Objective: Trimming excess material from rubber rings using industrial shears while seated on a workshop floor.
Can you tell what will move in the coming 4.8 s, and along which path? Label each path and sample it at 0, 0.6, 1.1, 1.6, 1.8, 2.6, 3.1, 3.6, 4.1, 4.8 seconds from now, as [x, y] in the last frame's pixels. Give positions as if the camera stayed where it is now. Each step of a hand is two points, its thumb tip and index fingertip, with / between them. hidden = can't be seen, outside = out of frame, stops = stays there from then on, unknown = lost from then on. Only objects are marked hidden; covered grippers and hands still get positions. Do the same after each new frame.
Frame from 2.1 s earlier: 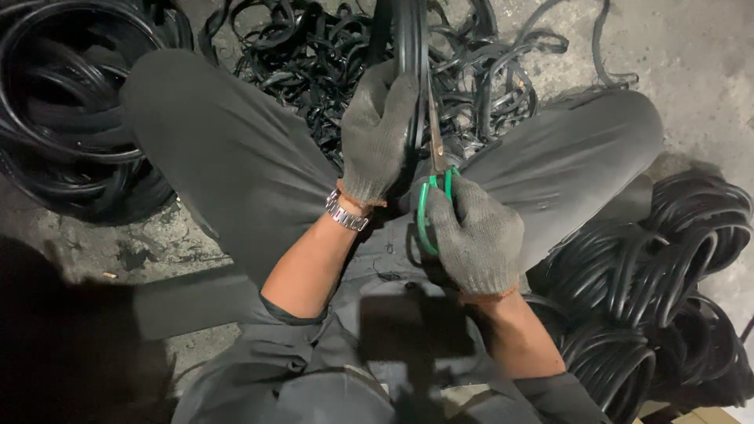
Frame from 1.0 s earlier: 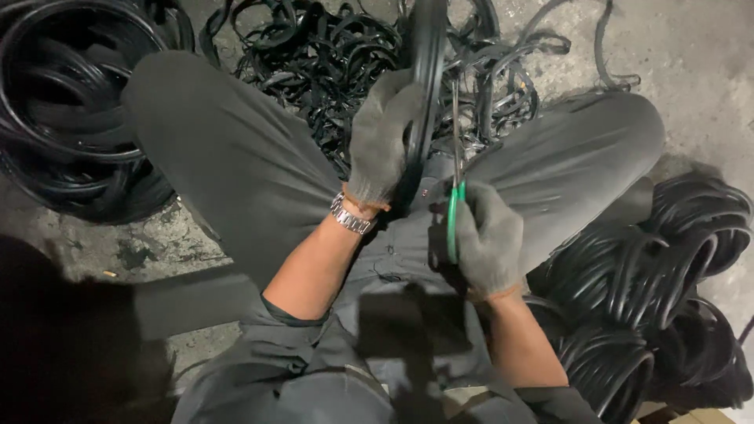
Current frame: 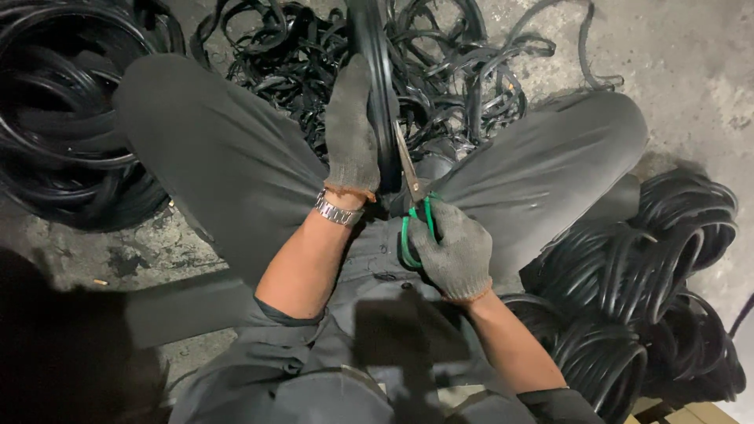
green-handled shears: [415, 196] [425, 163] [607, 178] [555, 267] outside stops
black rubber ring: [379, 88] [391, 87] [412, 104] [407, 151] [413, 166] outside [470, 28] outside [438, 190] outside
left hand: [360, 75]/[373, 75] [385, 80]/[399, 82] [384, 171]/[378, 109] [316, 271]/[310, 139] [356, 253]/[362, 135] outside [324, 19]/outside [318, 87]/[379, 118] [192, 94]/[262, 148] outside/[376, 4]
right hand: [414, 221]/[424, 211] [419, 189]/[429, 183] [496, 130]/[506, 123] [425, 84]/[438, 69] [451, 44]/[458, 33] [526, 46]/[530, 29] outside/[641, 31] outside [698, 93]/[644, 120] outside

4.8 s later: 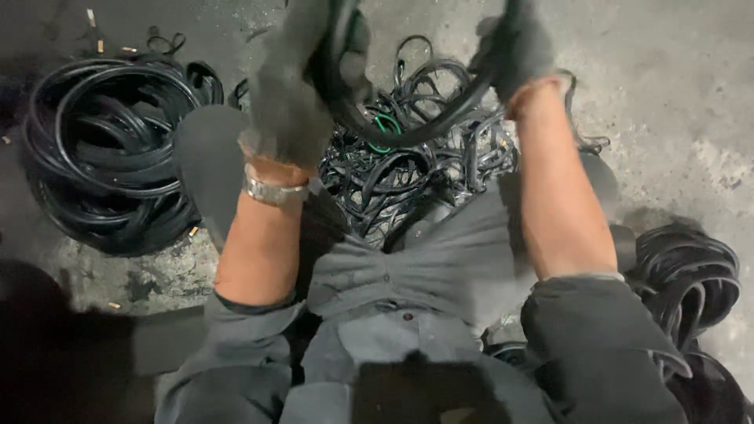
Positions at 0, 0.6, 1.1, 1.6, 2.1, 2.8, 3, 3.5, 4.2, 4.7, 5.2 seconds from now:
green-handled shears: [379, 127] [397, 141] [404, 99] [428, 138] [414, 213] [414, 229] [414, 225] [423, 226] [415, 223] stops
black rubber ring: [418, 53] [334, 54] [326, 80] [365, 110] [360, 145] [361, 140] [364, 139] stops
left hand: outside/[354, 37] [331, 76]/[337, 50] [281, 33]/[331, 37] [337, 58]/[374, 69] [334, 112]/[364, 118] [334, 115]/[366, 120] [333, 111]/[373, 123] [339, 111]/[376, 124] stops
right hand: [516, 10]/[493, 33] [403, 151]/[411, 154] [435, 120]/[442, 119] [448, 172]/[456, 159] [411, 243]/[426, 222] [411, 255]/[431, 233] [411, 253]/[431, 228] [422, 250]/[436, 228] [410, 249]/[429, 228] [411, 253]/[428, 232] [405, 248]/[427, 227]

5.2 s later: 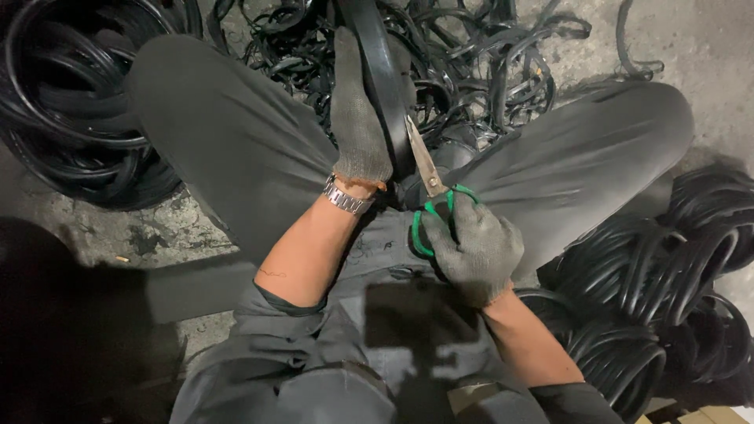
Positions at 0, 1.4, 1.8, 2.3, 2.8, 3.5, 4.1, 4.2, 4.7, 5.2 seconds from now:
green-handled shears: [434, 186] [434, 190] [428, 190] [426, 190] [428, 182] [430, 175] [447, 155] [448, 156] [441, 187] [433, 186]
black rubber ring: [384, 82] [382, 80] [373, 87] [377, 84] [383, 81] [388, 81] [403, 79] [404, 79] [403, 86] [391, 82]
left hand: [347, 44]/[393, 53] [344, 31]/[390, 49] [329, 34]/[375, 54] [344, 48]/[386, 67] [360, 57]/[399, 73] [360, 53]/[400, 65] [393, 70]/[422, 66] [386, 66]/[419, 65] [376, 44]/[410, 58] [353, 29]/[391, 28]
right hand: [424, 217]/[452, 193] [427, 216]/[445, 201] [419, 218]/[445, 200] [416, 219]/[439, 206] [416, 213]/[441, 203] [424, 219]/[429, 198] [438, 193]/[447, 171] [440, 190]/[456, 168] [438, 216]/[452, 203] [430, 216]/[444, 197]

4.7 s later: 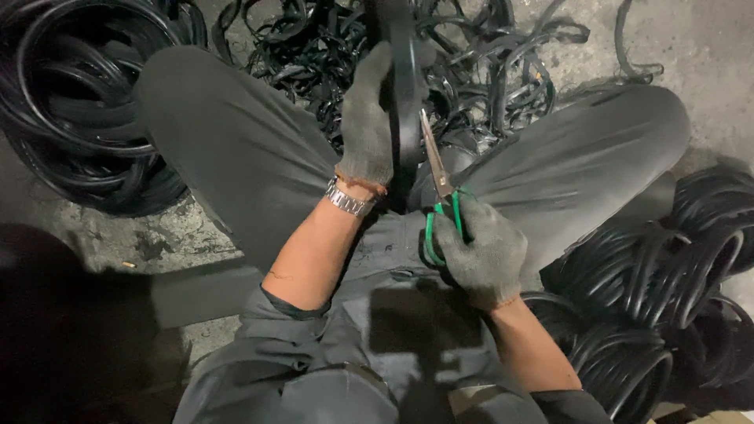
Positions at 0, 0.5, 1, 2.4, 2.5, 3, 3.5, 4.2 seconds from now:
green-handled shears: [442, 188] [434, 188] [429, 190] [436, 172] [438, 168] [447, 158] [440, 185] [426, 193]
black rubber ring: [403, 88] [391, 84] [386, 88] [397, 82] [401, 82] [408, 81] [398, 81] [378, 92]
left hand: [376, 48]/[410, 61] [353, 33]/[391, 31] [350, 39]/[393, 46] [371, 49]/[409, 55] [378, 51]/[416, 56] [391, 55]/[422, 72] [370, 45]/[411, 55] [345, 52]/[375, 52]
right hand: [439, 217]/[453, 205] [431, 218]/[445, 198] [422, 219]/[438, 204] [428, 215]/[438, 193] [428, 209]/[440, 191] [439, 192]/[452, 176] [436, 214]/[446, 201] [418, 220]/[437, 207]

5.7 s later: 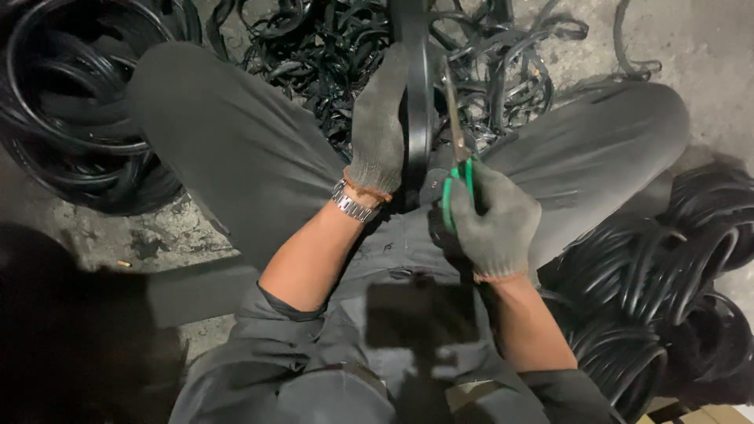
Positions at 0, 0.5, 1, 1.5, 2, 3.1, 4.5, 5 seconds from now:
green-handled shears: [459, 153] [444, 194] [430, 193] [429, 190] [431, 187] [436, 193] [445, 162] [459, 150]
black rubber ring: [413, 88] [399, 85] [386, 85] [387, 85] [391, 85] [395, 86] [409, 84] [417, 82]
left hand: [403, 69]/[428, 63] [368, 52]/[400, 45] [352, 54]/[381, 52] [355, 54]/[386, 56] [358, 62]/[387, 58] [362, 55]/[390, 44] [396, 66]/[410, 59] [409, 69]/[422, 69]
right hand: [454, 180]/[468, 168] [439, 218]/[451, 207] [424, 221]/[443, 203] [423, 220]/[440, 205] [423, 218]/[440, 202] [431, 221]/[447, 208] [439, 193]/[454, 175] [457, 180]/[472, 161]

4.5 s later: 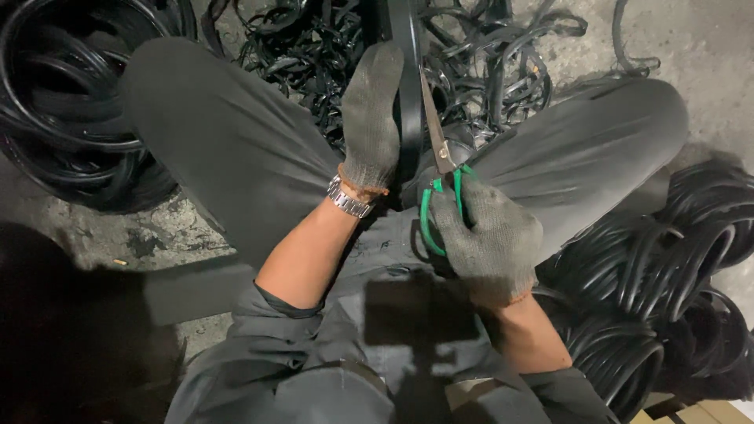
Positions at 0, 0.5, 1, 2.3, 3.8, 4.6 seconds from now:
green-handled shears: [443, 161] [457, 149] [492, 137] [430, 207] [429, 185] [431, 180]
black rubber ring: [406, 82] [414, 81] [413, 83] [374, 88] [385, 89] [387, 89]
left hand: [393, 65]/[407, 58] [406, 67]/[419, 67] [387, 56]/[421, 62] [335, 48]/[364, 46] [360, 70]/[382, 64] [377, 63]/[398, 51]
right hand: [437, 192]/[452, 174] [455, 179]/[471, 160] [469, 166]/[478, 143] [426, 231]/[437, 217] [421, 215]/[442, 190] [421, 210]/[445, 187]

